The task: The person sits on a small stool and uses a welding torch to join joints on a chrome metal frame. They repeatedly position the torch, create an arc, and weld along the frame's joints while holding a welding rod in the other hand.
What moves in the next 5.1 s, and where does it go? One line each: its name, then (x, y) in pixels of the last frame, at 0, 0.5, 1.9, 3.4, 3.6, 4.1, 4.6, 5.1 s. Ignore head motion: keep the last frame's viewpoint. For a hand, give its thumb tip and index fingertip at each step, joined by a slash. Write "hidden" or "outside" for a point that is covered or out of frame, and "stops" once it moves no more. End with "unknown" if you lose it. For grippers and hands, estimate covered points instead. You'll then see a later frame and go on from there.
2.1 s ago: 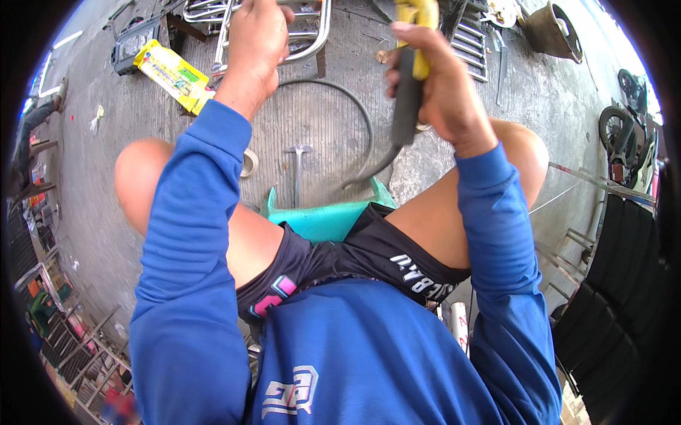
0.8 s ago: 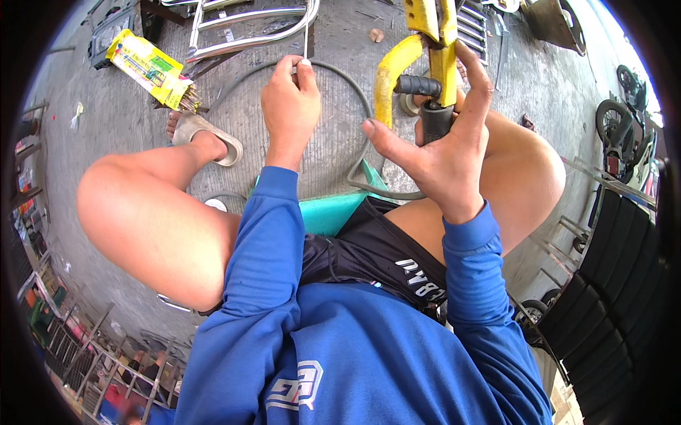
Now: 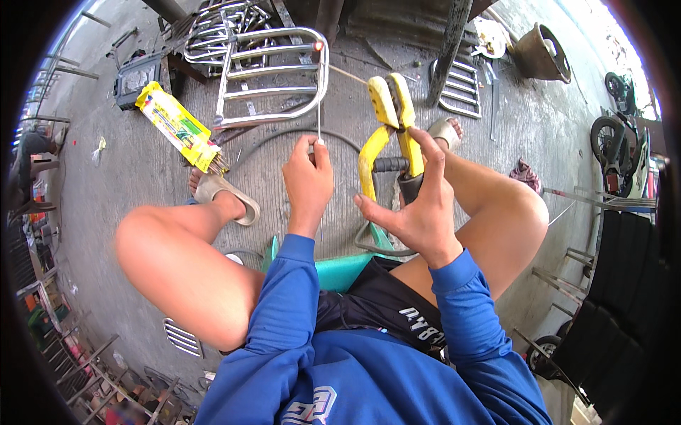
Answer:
yellow electrode holder with black grip: (406, 159) (429, 157) (414, 151) (409, 153) (410, 153) (407, 152) (405, 150) (411, 148)
right hand: (364, 201)/(416, 129) (409, 159)/(442, 130) (368, 190)/(424, 123) (365, 195)/(416, 123) (365, 195)/(417, 124) (362, 194)/(414, 122) (363, 192)/(413, 122) (366, 188)/(419, 120)

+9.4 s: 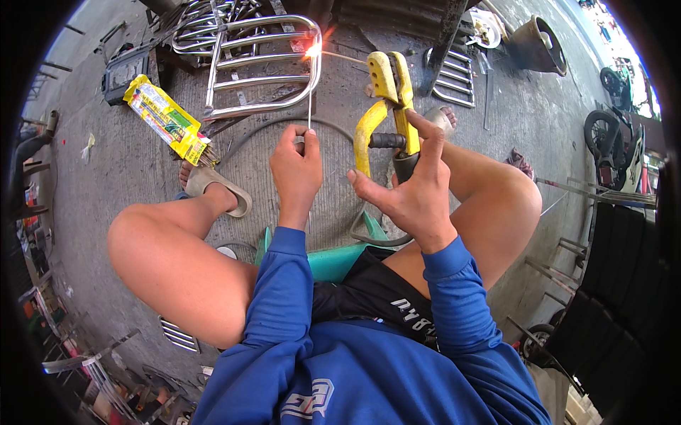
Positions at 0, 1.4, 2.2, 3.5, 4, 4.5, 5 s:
yellow electrode holder with black grip: (402, 135) (396, 134) (394, 134) (392, 131) (413, 123) (423, 146) (404, 150)
thin welding filler rod: (310, 118) (309, 117) (308, 117) (305, 116) (290, 109) (309, 132) (309, 131)
left hand: (310, 130)/(310, 135) (309, 130)/(308, 136) (309, 132)/(308, 135) (305, 130)/(309, 134) (298, 126)/(298, 133) (307, 147)/(305, 153) (312, 143)/(308, 145)
right hand: (353, 177)/(410, 113) (350, 175)/(404, 112) (349, 174)/(399, 111) (346, 172)/(396, 109) (359, 158)/(427, 105) (374, 178)/(436, 127) (356, 189)/(413, 127)

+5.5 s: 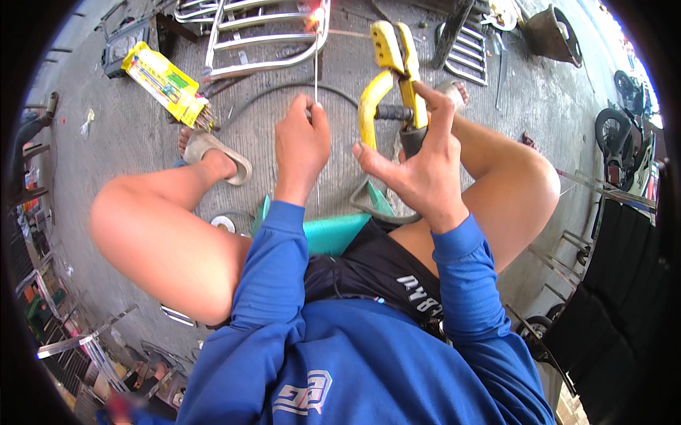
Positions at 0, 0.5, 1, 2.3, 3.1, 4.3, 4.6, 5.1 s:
right hand: (357, 150)/(418, 84) (354, 152)/(414, 88) (354, 151)/(412, 87) (352, 150)/(410, 87) (354, 147)/(407, 82) stops

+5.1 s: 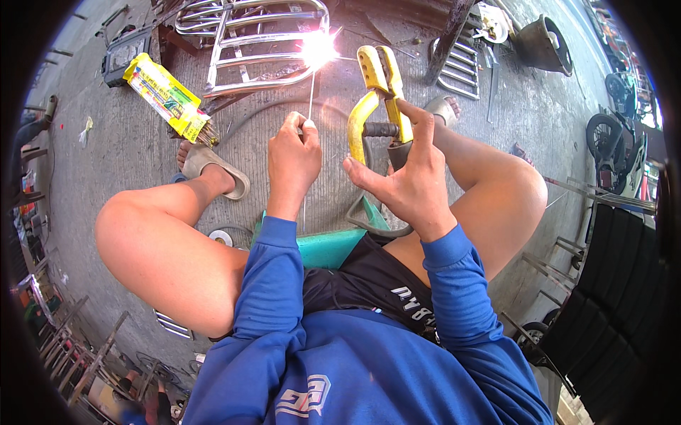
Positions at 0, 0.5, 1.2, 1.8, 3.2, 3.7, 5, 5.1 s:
yellow electrode holder with black grip: (395, 124) (392, 123) (392, 122) (389, 121) (444, 133) (423, 131) (485, 129) (489, 131)
thin welding filler rod: (310, 114) (309, 112) (309, 112) (307, 112) (328, 142) (370, 118) (444, 89) (448, 87)
chrome tubular rack frame: (268, 46) (268, 46) (268, 46) (268, 46) (268, 46) (268, 46) (267, 60) (273, 51)
left hand: (309, 123)/(308, 130) (309, 121)/(307, 129) (309, 122)/(308, 128) (308, 123)/(306, 130) (327, 105)/(329, 92) (371, 109)/(370, 99) (271, 54)/(263, 31) (283, 40)/(262, 26)
right hand: (347, 165)/(399, 104) (346, 166)/(396, 104) (342, 166)/(394, 102) (341, 165)/(391, 102) (462, 124)/(455, 98) (437, 144)/(437, 100) (521, 141)/(489, 114) (520, 142)/(493, 119)

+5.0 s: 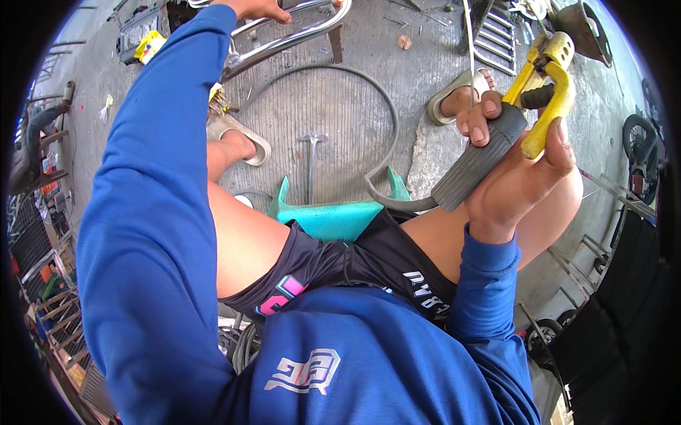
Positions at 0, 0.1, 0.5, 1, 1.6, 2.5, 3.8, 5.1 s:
yellow electrode holder with black grip: (517, 104) (522, 108) (536, 118) (531, 116) (528, 111) (506, 101) outside (418, 1)
thin welding filler rod: (470, 53) (475, 52) (492, 64) (489, 68) (483, 65) (443, 8) (344, 34) (354, 37)
chrome tubular rack frame: (282, 25) (288, 17) (305, 10) (271, 30) (269, 24) (276, 14) stops
left hand: (286, 20)/outside (298, 5)/outside outside outside outside (424, 23)/(408, 33) (359, 74)/(362, 67) (361, 76)/(365, 69)
right hand: (559, 125)/(524, 88) (558, 125)/(527, 94) (577, 144)/(542, 100) (587, 145)/(541, 89) (578, 138)/(538, 90) (524, 117)/(507, 73) (391, 25)/outside (378, 44)/outside

